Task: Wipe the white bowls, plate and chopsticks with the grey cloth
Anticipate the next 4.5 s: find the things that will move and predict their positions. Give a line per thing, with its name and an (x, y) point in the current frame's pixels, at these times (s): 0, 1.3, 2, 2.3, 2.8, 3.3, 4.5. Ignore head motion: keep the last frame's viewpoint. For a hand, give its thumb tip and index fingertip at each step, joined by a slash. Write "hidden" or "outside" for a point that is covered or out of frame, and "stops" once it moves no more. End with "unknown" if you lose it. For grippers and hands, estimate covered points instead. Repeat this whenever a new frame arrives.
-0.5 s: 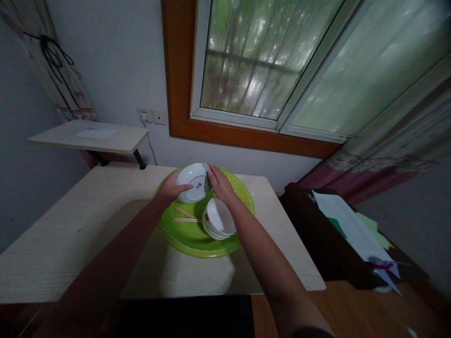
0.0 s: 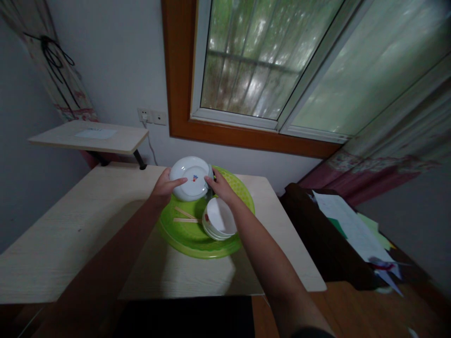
grey cloth: (212, 177) (208, 172) (200, 172) (195, 171) (203, 175) (198, 169) (196, 169)
left hand: (188, 179)/(181, 170) (192, 187)/(188, 174) (191, 186)/(186, 174) (189, 187)/(187, 175) (187, 181)/(179, 173) (188, 182)/(180, 174) (190, 185)/(184, 176)
right hand: (205, 177)/(207, 167) (205, 180)/(210, 160) (205, 176)/(200, 165) (192, 189)/(183, 178) (207, 174)/(204, 165) (195, 184)/(187, 172) (191, 188)/(182, 174)

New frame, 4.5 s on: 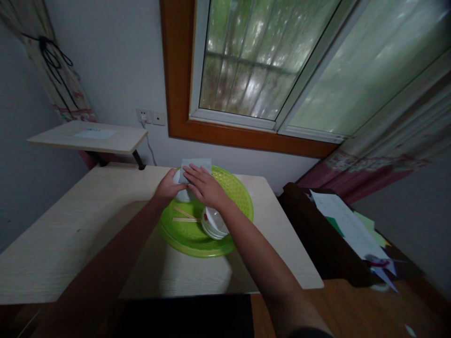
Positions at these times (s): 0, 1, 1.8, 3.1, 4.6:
grey cloth: (195, 168) (200, 171) (207, 171) (203, 170) (197, 175)
right hand: (190, 187)/(181, 174) (194, 184)/(187, 168) (201, 178)/(206, 162) (203, 183)/(204, 163) (190, 188)/(184, 176)

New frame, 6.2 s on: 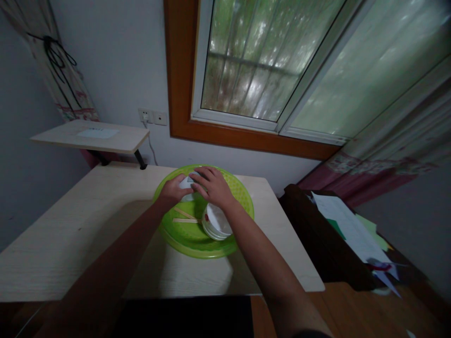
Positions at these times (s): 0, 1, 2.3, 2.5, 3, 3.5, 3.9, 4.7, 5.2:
grey cloth: (195, 177) (202, 175) (212, 175) (213, 175) (210, 174) (213, 173) (216, 174) (217, 171) (213, 180)
left hand: (195, 189)/(190, 185) (195, 189)/(190, 182) (193, 185)/(187, 177) (193, 185)/(188, 176) (194, 188)/(191, 178) (187, 180)/(181, 174) stops
right hand: (195, 186)/(190, 176) (204, 177)/(199, 169) (212, 171)/(208, 165) (216, 170)/(210, 167) (206, 176)/(203, 166) (208, 174)/(208, 165) (208, 176)/(211, 166) (215, 170)/(214, 169) (230, 165)/(230, 164)

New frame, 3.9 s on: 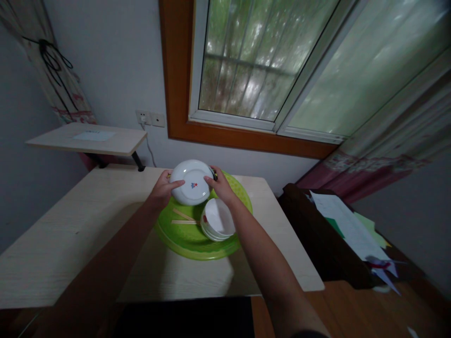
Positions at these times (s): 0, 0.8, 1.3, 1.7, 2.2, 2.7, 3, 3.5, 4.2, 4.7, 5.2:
grey cloth: (214, 175) (215, 172) (211, 181) (205, 182) (209, 178) (206, 182) (208, 184) (208, 177) (202, 175) (197, 174) (204, 175)
left hand: (186, 181)/(178, 174) (189, 185)/(182, 175) (186, 184)/(178, 175) (187, 183)/(179, 174) (185, 181)/(176, 173) (186, 182)/(177, 174) (188, 183)/(178, 175) (190, 186)/(182, 176) (188, 184)/(180, 175) (190, 188)/(184, 175) (193, 190)/(187, 179)
right hand: (206, 177)/(209, 167) (213, 171)/(212, 170) (228, 166)/(228, 165) (215, 170)/(217, 171) (211, 176)/(215, 166) (205, 175)/(207, 170) (208, 175)/(206, 171) (210, 175)/(206, 164) (207, 179)/(197, 166) (193, 186)/(181, 177) (208, 179)/(199, 164)

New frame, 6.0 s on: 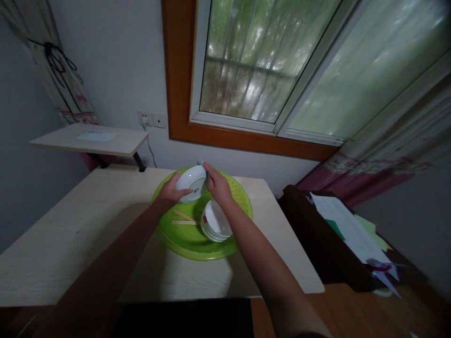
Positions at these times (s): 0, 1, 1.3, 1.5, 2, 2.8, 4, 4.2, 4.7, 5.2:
grey cloth: (205, 175) (201, 177) (206, 177) (198, 175) (205, 177) (210, 174) (210, 176) (209, 175) (195, 174) (211, 180)
right hand: (209, 176)/(201, 164) (206, 180)/(196, 167) (210, 180)/(202, 167) (203, 184)/(191, 170) (209, 181)/(201, 169) (202, 177)/(205, 165) (203, 182)/(203, 168) (202, 181)/(204, 166) (197, 186)/(184, 177) (210, 176)/(206, 167)

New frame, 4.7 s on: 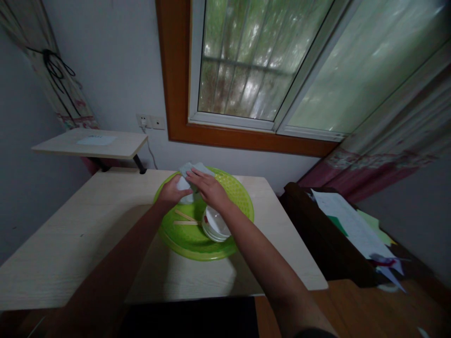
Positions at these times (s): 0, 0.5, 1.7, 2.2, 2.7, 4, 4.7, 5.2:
white plate with red motif: (191, 187) (192, 184) (192, 182) (190, 186) (191, 183) (187, 176) (193, 178) (193, 182)
grey cloth: (195, 175) (211, 180) (211, 181) (196, 174) (210, 182) (208, 180) (216, 175) (215, 175)
left hand: (194, 190)/(189, 177) (193, 189)/(186, 178) (191, 187)/(184, 178) (193, 189)/(188, 176) (191, 188)/(185, 178) (184, 180)/(175, 171) (188, 184)/(182, 175) (190, 186)/(183, 178)
right hand: (197, 187)/(184, 178) (211, 176)/(206, 168) (211, 176)/(207, 169) (201, 185)/(187, 176) (212, 177)/(206, 170) (204, 178)/(206, 170) (208, 177)/(211, 165) (205, 178)/(209, 164)

